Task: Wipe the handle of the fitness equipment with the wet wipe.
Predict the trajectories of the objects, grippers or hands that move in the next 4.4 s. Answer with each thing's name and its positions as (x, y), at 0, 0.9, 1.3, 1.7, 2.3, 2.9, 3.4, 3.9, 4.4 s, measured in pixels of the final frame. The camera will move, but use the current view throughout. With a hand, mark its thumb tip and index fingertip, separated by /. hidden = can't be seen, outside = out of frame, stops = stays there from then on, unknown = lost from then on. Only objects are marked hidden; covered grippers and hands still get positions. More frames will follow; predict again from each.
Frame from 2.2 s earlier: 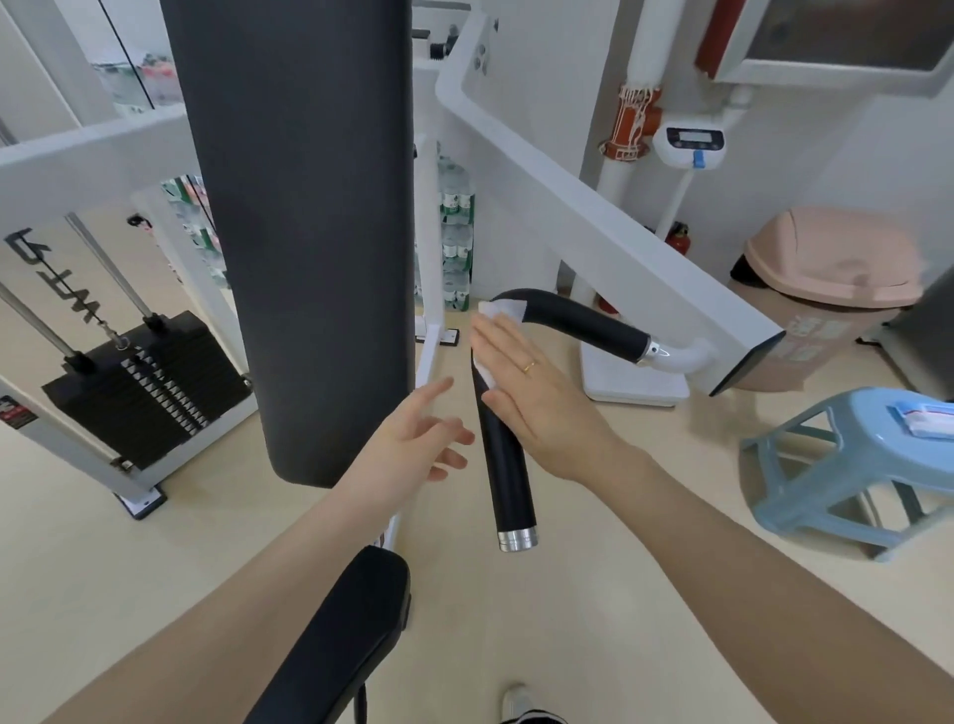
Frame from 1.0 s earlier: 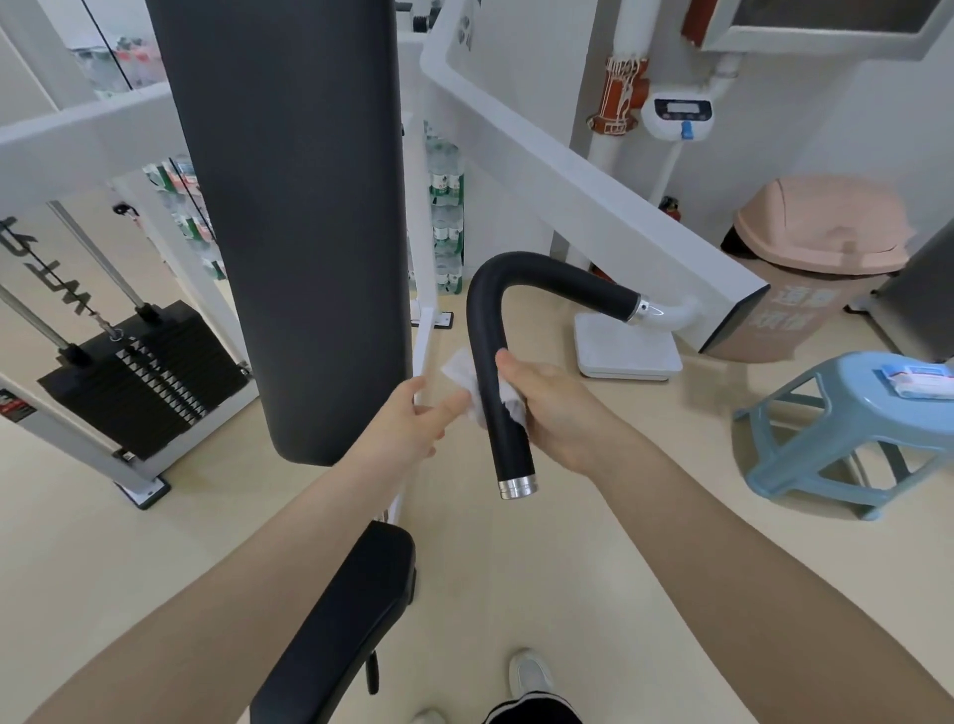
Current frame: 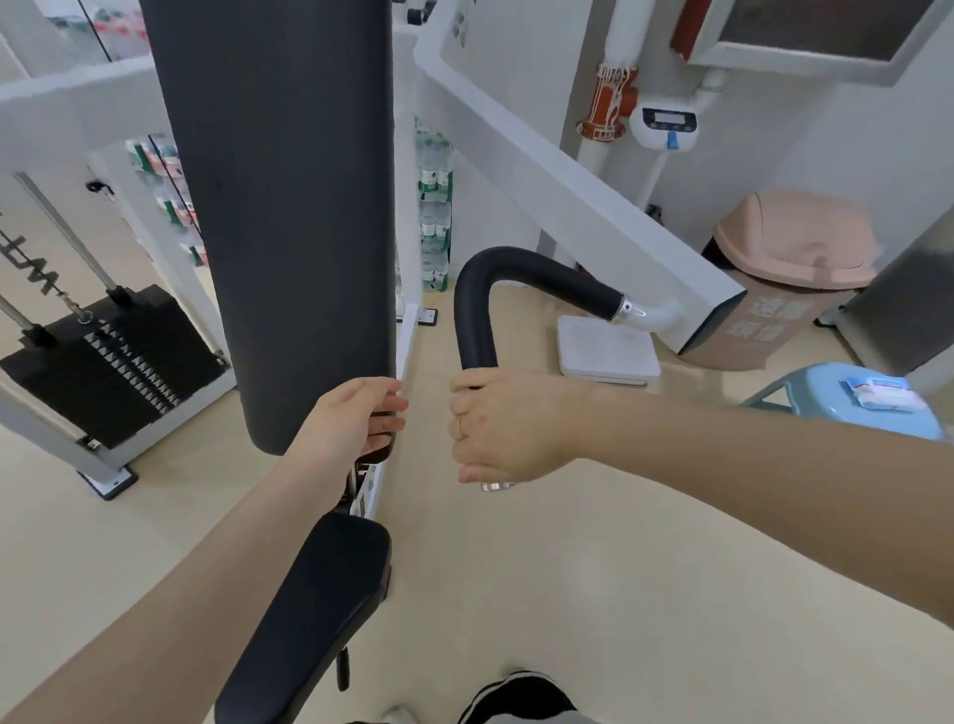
white wet wipe: (495, 379) (496, 387) (502, 431) (478, 388) (473, 249) (551, 276) (473, 267) (474, 309) (497, 331)
left hand: (386, 385)/(405, 384) (480, 407)/(471, 356) (479, 403)/(481, 380) (426, 349)/(465, 375) (477, 330)/(470, 310) (478, 334)/(474, 298) (476, 346)/(486, 299) (474, 355)/(469, 297) (473, 352)/(479, 298)
right hand: (456, 457)/(492, 448) (492, 409)/(471, 385) (485, 439)/(478, 470) (466, 459)/(466, 450) (478, 246)/(485, 267) (550, 282)/(552, 253) (488, 295)/(478, 260) (486, 324)/(479, 285) (492, 289)/(461, 299)

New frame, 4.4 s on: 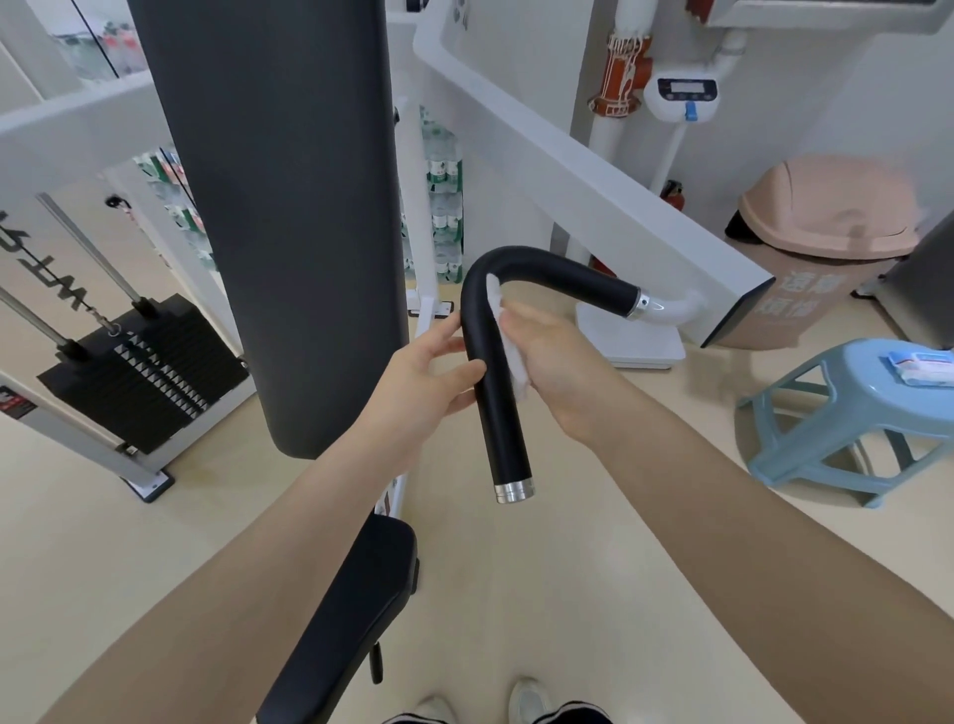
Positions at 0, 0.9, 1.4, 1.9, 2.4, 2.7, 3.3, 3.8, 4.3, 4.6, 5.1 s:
white wet wipe: (505, 336) (498, 323) (493, 425) (228, 476) outside outside outside outside outside outside outside
left hand: (481, 360)/(485, 303) (482, 360)/(482, 300) (475, 356)/(465, 302) (215, 463)/(225, 471) outside outside outside outside outside outside outside
right hand: (498, 293)/(467, 304) (496, 284)/(480, 293) (526, 442)/(484, 375) (244, 482)/(226, 484) outside outside outside outside outside outside outside

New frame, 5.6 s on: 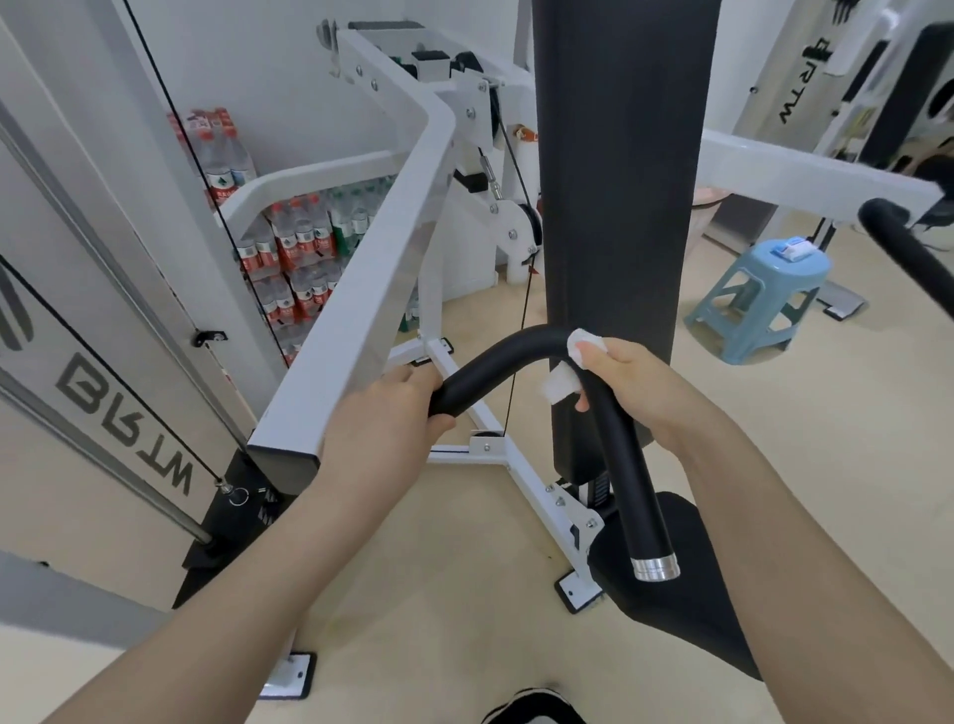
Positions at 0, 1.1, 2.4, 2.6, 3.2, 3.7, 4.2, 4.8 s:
white wet wipe: (574, 363) (629, 514) (414, 364) (450, 337) (558, 344) (603, 371) (490, 470) (473, 415)
left hand: (453, 398)/(439, 374) (433, 416)/(425, 371) (436, 418)/(421, 389) (437, 422)/(407, 395) (438, 415)/(409, 393) (440, 417)/(413, 385) (439, 416)/(414, 385) (429, 411)/(428, 384)
right hand: (576, 340)/(563, 366) (636, 495)/(627, 529) (455, 415)/(434, 390) (496, 391)/(463, 351) (562, 360)/(555, 321) (596, 402)/(608, 340) (488, 471)/(471, 471) (496, 404)/(448, 406)

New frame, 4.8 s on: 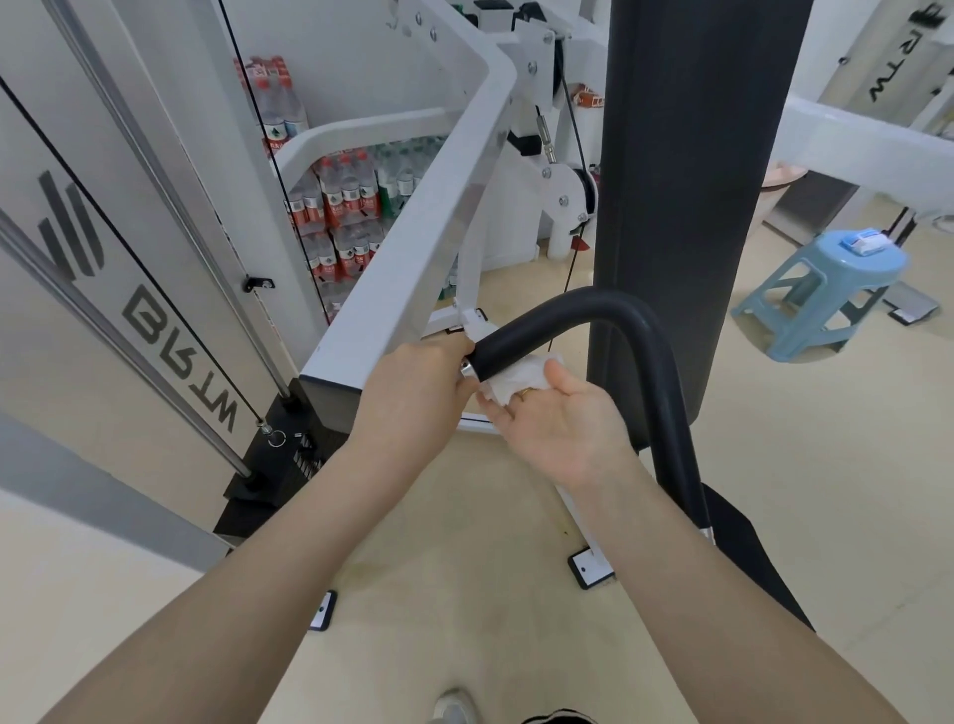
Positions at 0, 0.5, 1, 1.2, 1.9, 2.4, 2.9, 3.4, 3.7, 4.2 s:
white wet wipe: (514, 373) (535, 378) (553, 351) (563, 341) (592, 338) (654, 340) (686, 334) (675, 357) (674, 371) (673, 407)
left hand: (474, 363)/(473, 337) (476, 362)/(473, 338) (477, 358)/(474, 334) (475, 359)/(471, 334) (474, 359)/(470, 332) (490, 387)/(507, 339) (676, 405)/(665, 328) (676, 423)/(661, 339) (675, 424)/(661, 342) (673, 413)/(656, 340)
right hand: (539, 364)/(490, 362) (531, 374)/(528, 360) (553, 345)/(541, 336) (550, 341)/(543, 330) (596, 343)/(576, 325) (683, 351)/(663, 333) (691, 339)/(669, 328) (667, 348)/(664, 351) (665, 376)/(641, 373) (660, 415)/(626, 402)

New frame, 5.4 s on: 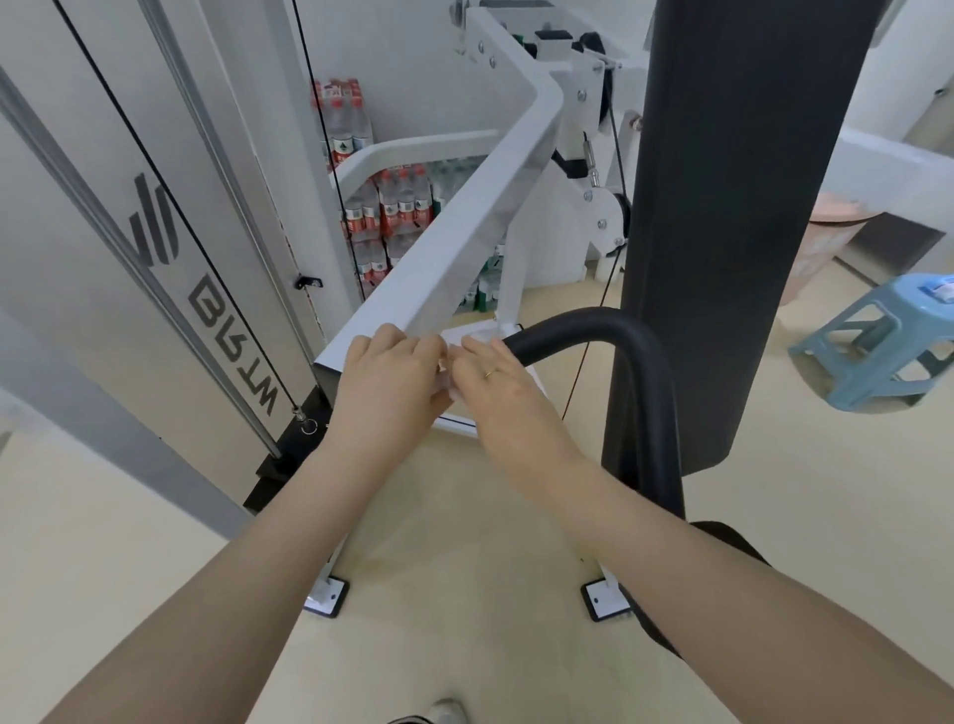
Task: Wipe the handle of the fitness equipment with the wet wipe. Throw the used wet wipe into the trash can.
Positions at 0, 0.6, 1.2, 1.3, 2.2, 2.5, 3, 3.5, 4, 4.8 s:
white wet wipe: (444, 378) (456, 374) (610, 321) (614, 326) (677, 506) (757, 613) outside outside outside outside
left hand: (440, 399)/(429, 372) (454, 379)/(437, 355) (438, 393)/(428, 387) (436, 394)/(426, 383) (644, 512)/(651, 467) (747, 602)/(782, 571) outside outside outside outside
right hand: (484, 393)/(460, 383) (505, 374)/(452, 330) (600, 328)/(603, 320) (602, 331)/(604, 336) (645, 511)/(622, 527) (750, 635)/(817, 649) outside outside outside outside

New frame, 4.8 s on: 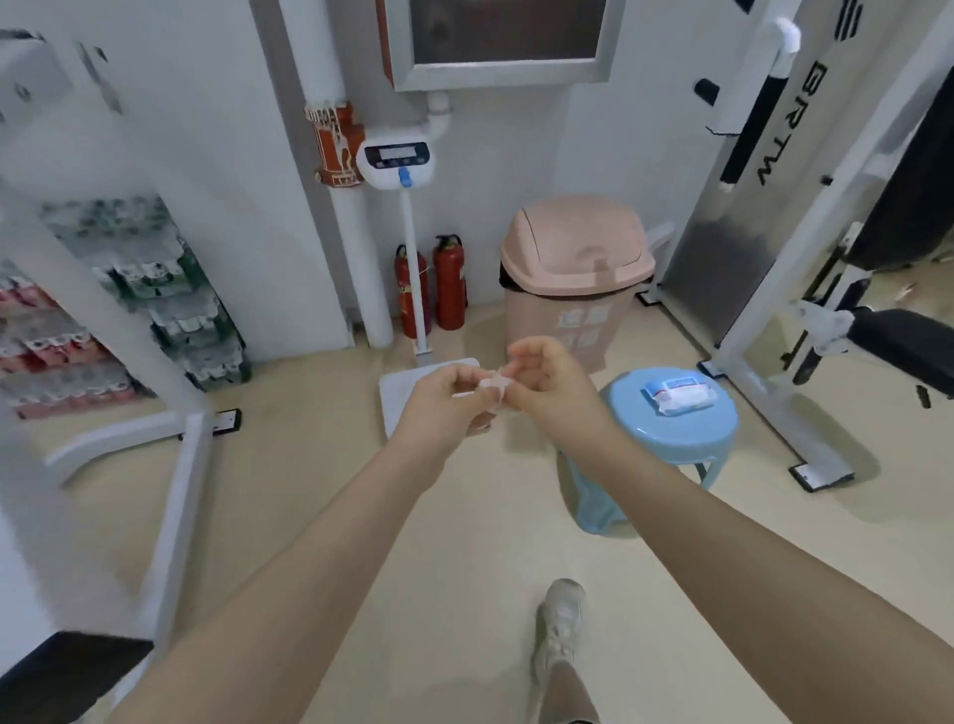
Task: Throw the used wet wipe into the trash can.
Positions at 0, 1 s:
white wet wipe: (495, 388) (552, 212)
left hand: (500, 386)/(497, 386) (540, 189)/(541, 194)
right hand: (495, 383)/(505, 353) (553, 213)/(553, 217)

